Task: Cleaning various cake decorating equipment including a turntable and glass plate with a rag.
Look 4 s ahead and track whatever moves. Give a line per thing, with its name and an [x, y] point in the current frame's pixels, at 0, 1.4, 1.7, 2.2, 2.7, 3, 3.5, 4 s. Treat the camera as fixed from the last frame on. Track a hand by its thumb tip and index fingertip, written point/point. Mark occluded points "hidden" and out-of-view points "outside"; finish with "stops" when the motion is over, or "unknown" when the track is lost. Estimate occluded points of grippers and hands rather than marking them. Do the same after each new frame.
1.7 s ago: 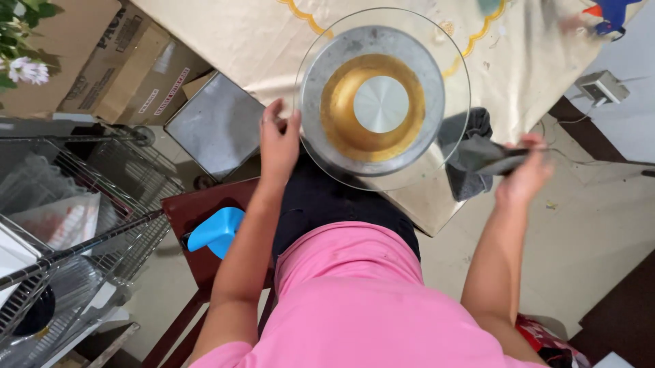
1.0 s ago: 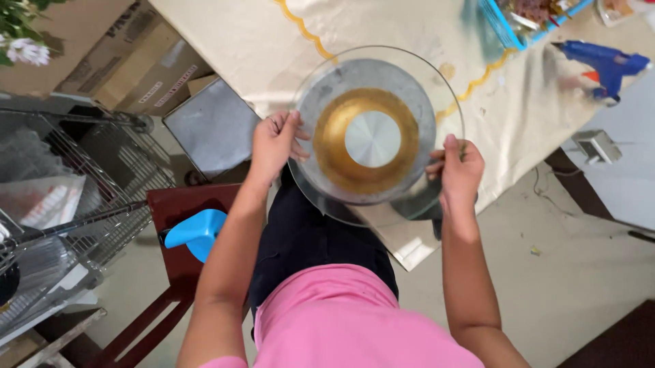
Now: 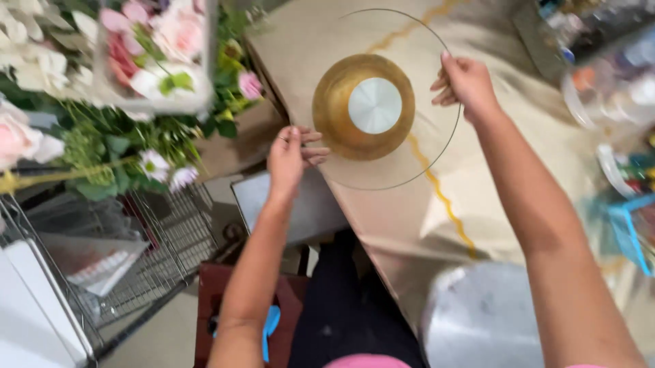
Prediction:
glass cake stand with gold base: [374, 105] [365, 63] stops
round blue silicone mat: [270, 325] [270, 325] [270, 325] [223, 325] [247, 343] outside outside outside
left hand: [295, 130]/[308, 131] [300, 140]/[304, 134] [262, 306]/[248, 301] [250, 318]/[223, 326] [236, 355]/[225, 351] outside outside/[277, 361] [352, 337]/[311, 259]
right hand: [449, 52]/[441, 76] outside [405, 118]/[413, 89] [434, 298]/[442, 278] outside outside outside/[410, 359] [392, 360]/[342, 298]

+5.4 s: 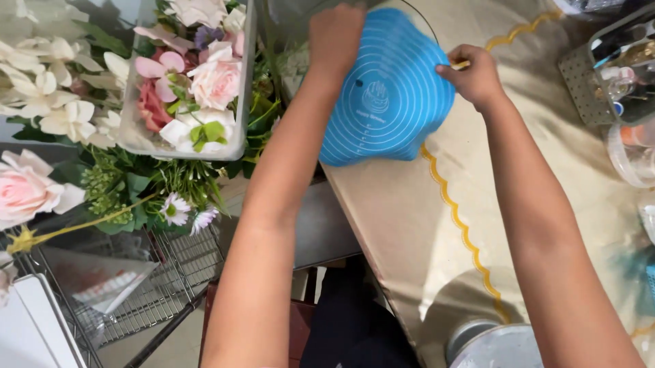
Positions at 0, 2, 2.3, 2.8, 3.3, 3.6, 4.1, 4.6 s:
round blue silicone mat: [377, 97] hidden outside stops
right hand: [437, 69]/[446, 62] [492, 117]/[511, 105] outside outside outside outside outside outside

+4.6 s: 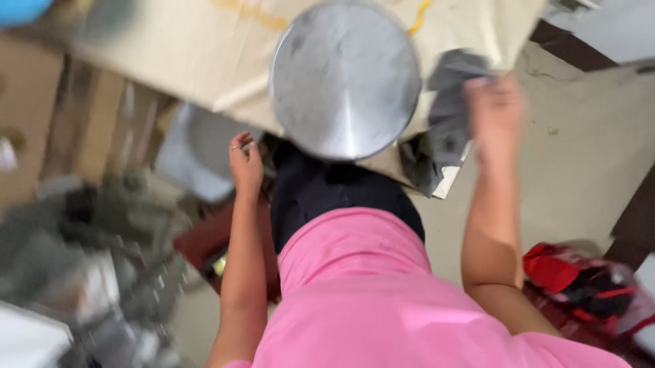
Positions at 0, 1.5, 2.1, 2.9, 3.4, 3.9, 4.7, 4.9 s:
round metal turntable: [345, 80] [361, 101] [345, 76] [359, 82] [361, 79] [359, 89] [356, 69] [358, 72]
gray rag: [455, 97] [436, 49] [405, 103] [426, 86] [377, 105] [423, 88] [364, 105] [377, 103]
left hand: [252, 144]/[248, 134] [321, 33]/[318, 27] [287, 106]/[287, 108] [306, 20]/[301, 29] [300, 66]/[279, 59] [310, 25]/[303, 33] [300, 63]/[285, 56] [299, 78]/[286, 71]
right hand: [464, 88]/[474, 80] [410, 81]/[435, 54] [370, 124]/[372, 98] [384, 98]/[398, 66] [325, 125]/[330, 91] [375, 99]/[385, 65] [324, 124]/[325, 94] [331, 118]/[336, 83]

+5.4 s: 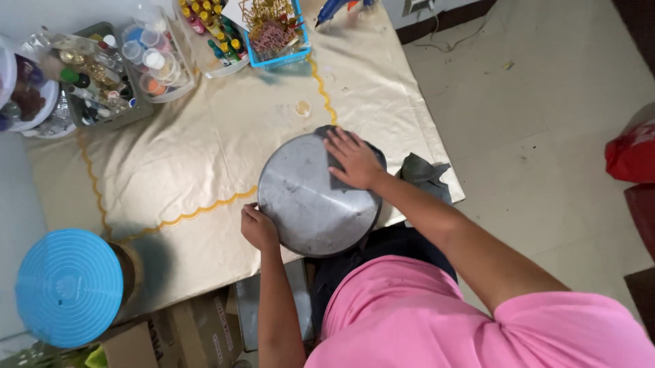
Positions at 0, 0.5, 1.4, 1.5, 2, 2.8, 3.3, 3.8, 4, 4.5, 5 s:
round metal turntable: [319, 194] [316, 189] [307, 183] [307, 180] [322, 186] [328, 184] [327, 184] [331, 194] [331, 188] [328, 200] [320, 206]
gray rag: [348, 153] [331, 200] [346, 130] [350, 150] [357, 129] [328, 161] [361, 144] [377, 160] [361, 136] [356, 188] [356, 158]
left hand: [249, 206]/[256, 207] [264, 220]/[259, 217] [278, 234]/[281, 237] [277, 230]/[279, 230] [263, 210]/[271, 214] [269, 195]/[272, 202] [261, 183]/[266, 190] [266, 172]/[270, 182] [263, 170]/[268, 179] [274, 153]/[274, 162] [259, 224]/[259, 225]
right hand: [330, 170]/[325, 140] [308, 237]/[292, 208] [353, 154]/[339, 134] [336, 174]/[321, 160] [330, 155]/[323, 129] [306, 185]/[301, 158] [356, 169]/[346, 149] [375, 186]/[371, 164] [363, 167]/[361, 144] [326, 228]/[310, 207] [350, 191]/[347, 173]

